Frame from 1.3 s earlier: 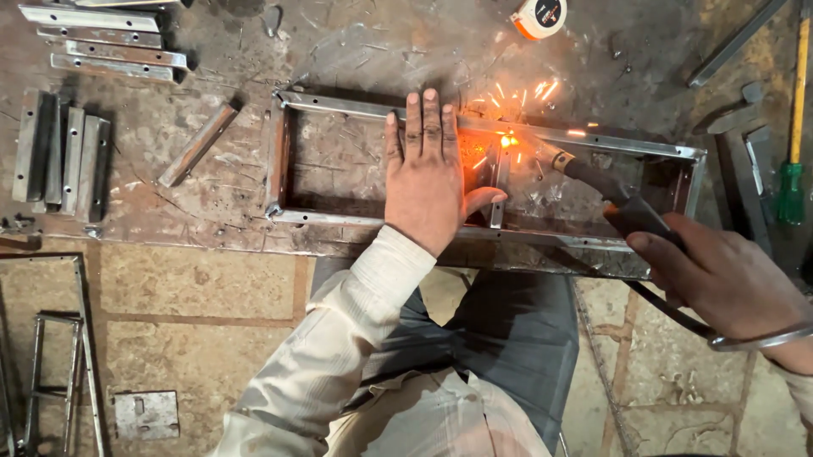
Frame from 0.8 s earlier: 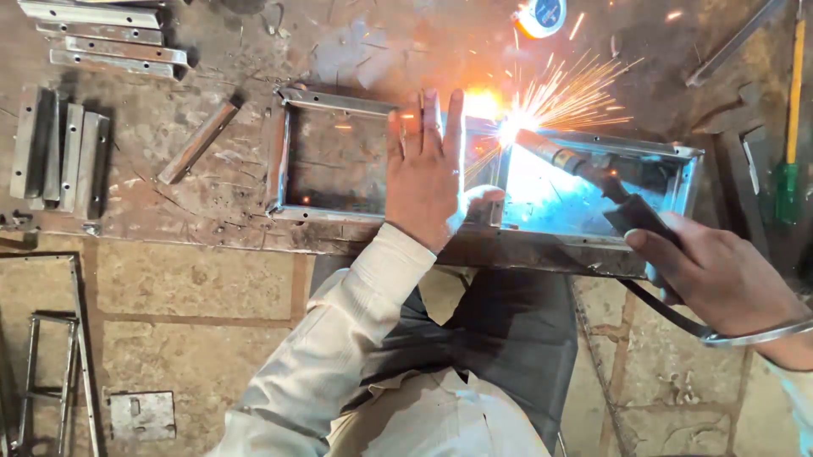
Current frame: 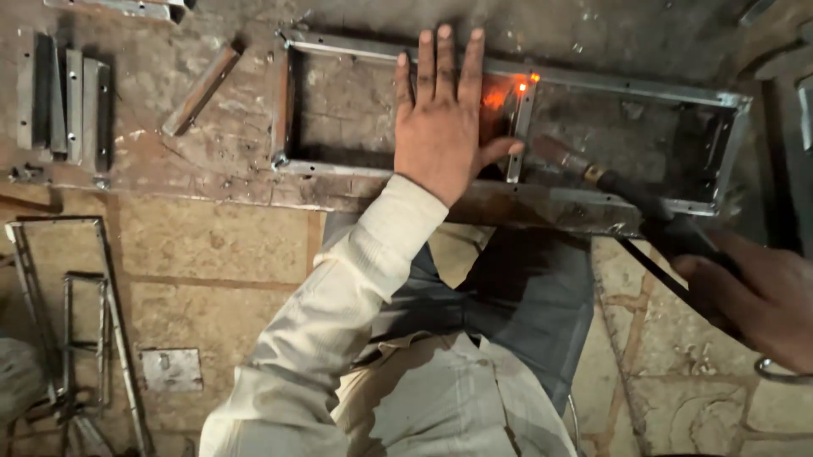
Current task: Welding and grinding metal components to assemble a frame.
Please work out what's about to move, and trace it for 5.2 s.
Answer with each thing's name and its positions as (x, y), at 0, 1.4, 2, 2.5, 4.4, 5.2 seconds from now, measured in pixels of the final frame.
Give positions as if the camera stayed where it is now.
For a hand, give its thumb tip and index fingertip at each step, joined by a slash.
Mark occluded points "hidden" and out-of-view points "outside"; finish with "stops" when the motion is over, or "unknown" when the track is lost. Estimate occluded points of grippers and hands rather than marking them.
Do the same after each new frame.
black MIG welding torch: (661, 222) (655, 257) (641, 262) (634, 259) hidden (641, 155)
left hand: (520, 147)/(470, 30) (519, 256)/(516, 211) (487, 294)/(489, 268) (481, 291)/(480, 273) (598, 212)/(594, 172) (616, 218)/(585, 139)
right hand: (683, 259)/(696, 273) (666, 290)/(682, 295) (649, 300)/(671, 301) (647, 299)/(663, 278) unknown

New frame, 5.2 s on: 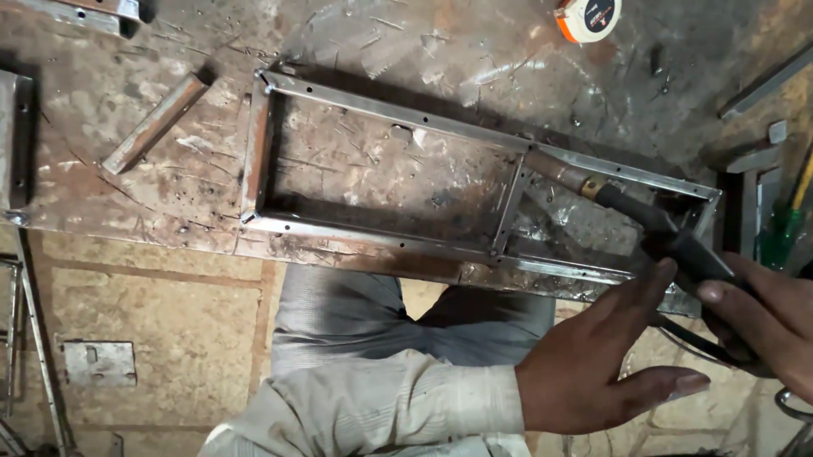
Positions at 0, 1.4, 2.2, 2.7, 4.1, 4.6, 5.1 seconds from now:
black MIG welding torch: (667, 239) (665, 236) (667, 236) (667, 232) (643, 281) (627, 290) (630, 287)
left hand: (701, 389)/(652, 265) (692, 387)/(654, 262) (700, 386)/(655, 260) (693, 377)/(660, 254) (663, 341)/(646, 329) (642, 326)/(619, 355) (648, 329)/(630, 342)
right hand: (702, 283)/(702, 282) (702, 287)/(694, 287) (700, 285)/(693, 283) (700, 285)/(687, 284) (681, 333)/(681, 310) (666, 337)/(667, 315) (676, 335)/(659, 308)

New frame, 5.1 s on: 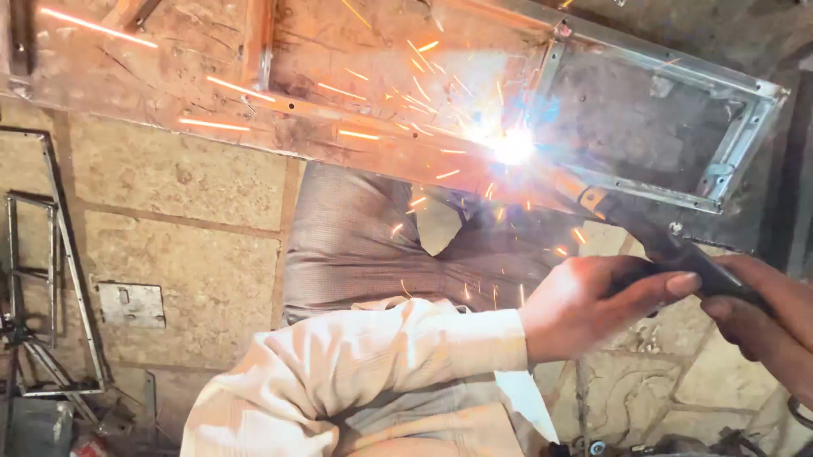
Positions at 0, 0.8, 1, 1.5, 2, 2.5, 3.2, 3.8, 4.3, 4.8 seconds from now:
left hand: (688, 284)/(662, 303) (673, 281)/(657, 308) (675, 284)/(657, 312) (672, 285)/(666, 293) (664, 282)/(654, 309) (662, 287)/(654, 299) (662, 283)/(652, 308) (659, 279)/(650, 304) (661, 285)/(655, 294) (653, 274)/(652, 295)
right hand: (710, 304)/(694, 276) (697, 301)/(698, 292) (699, 302)/(699, 288) (697, 300)/(689, 274) (691, 296)/(698, 287) (696, 304)/(683, 276) (694, 298)/(697, 289) (691, 297)/(695, 289) (698, 302)/(683, 274) (688, 294)/(699, 297)

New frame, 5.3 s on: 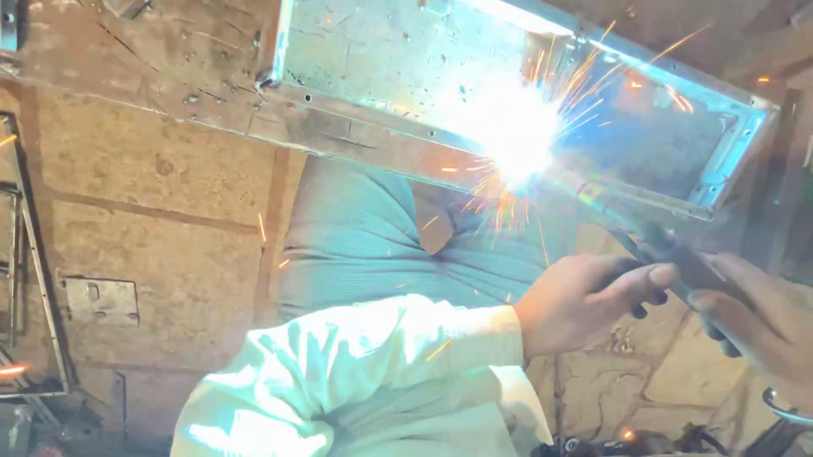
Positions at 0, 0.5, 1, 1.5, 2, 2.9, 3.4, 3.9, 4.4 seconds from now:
black MIG welding torch: (663, 246) outside outside outside (795, 397) (617, 365) (579, 358) (611, 346) (614, 339)
left hand: (667, 275)/(655, 293) (618, 271)/(610, 280) (574, 248)/(579, 242) (541, 190)/(540, 180) (521, 163)/(518, 162) (444, 139)/(445, 147) (573, 207)/(558, 204) (543, 208)/(536, 201) (550, 207)/(538, 201)
right hand: (696, 294)/(686, 262) outside/(805, 253) (812, 167)/outside (779, 215)/outside (755, 392)/(770, 394) (600, 361)/(597, 370) (571, 359)/(572, 367) (601, 339)/(587, 350) (602, 333)/(584, 345)

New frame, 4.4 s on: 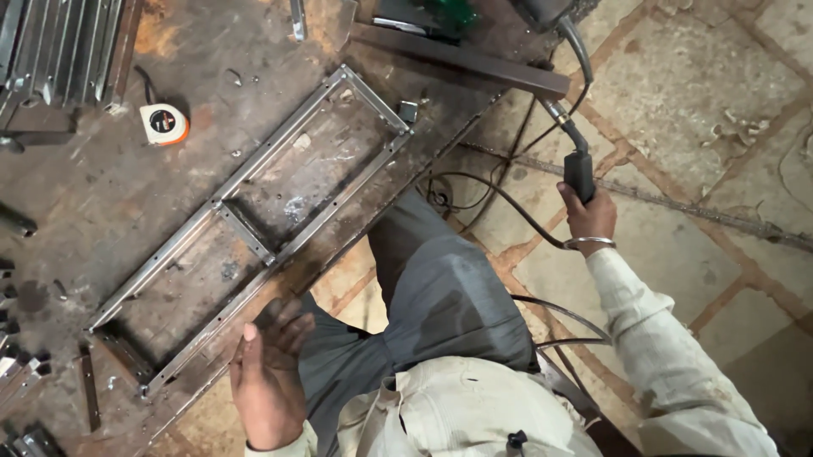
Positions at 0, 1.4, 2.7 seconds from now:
black MIG welding torch: (578, 171) (544, 156) (561, 132)
left hand: (245, 329)/(271, 306) (486, 202)/(475, 177) (461, 212)/(477, 144)
right hand: (559, 186)/(572, 204) (532, 173)/(537, 189) (545, 150)/(552, 159)

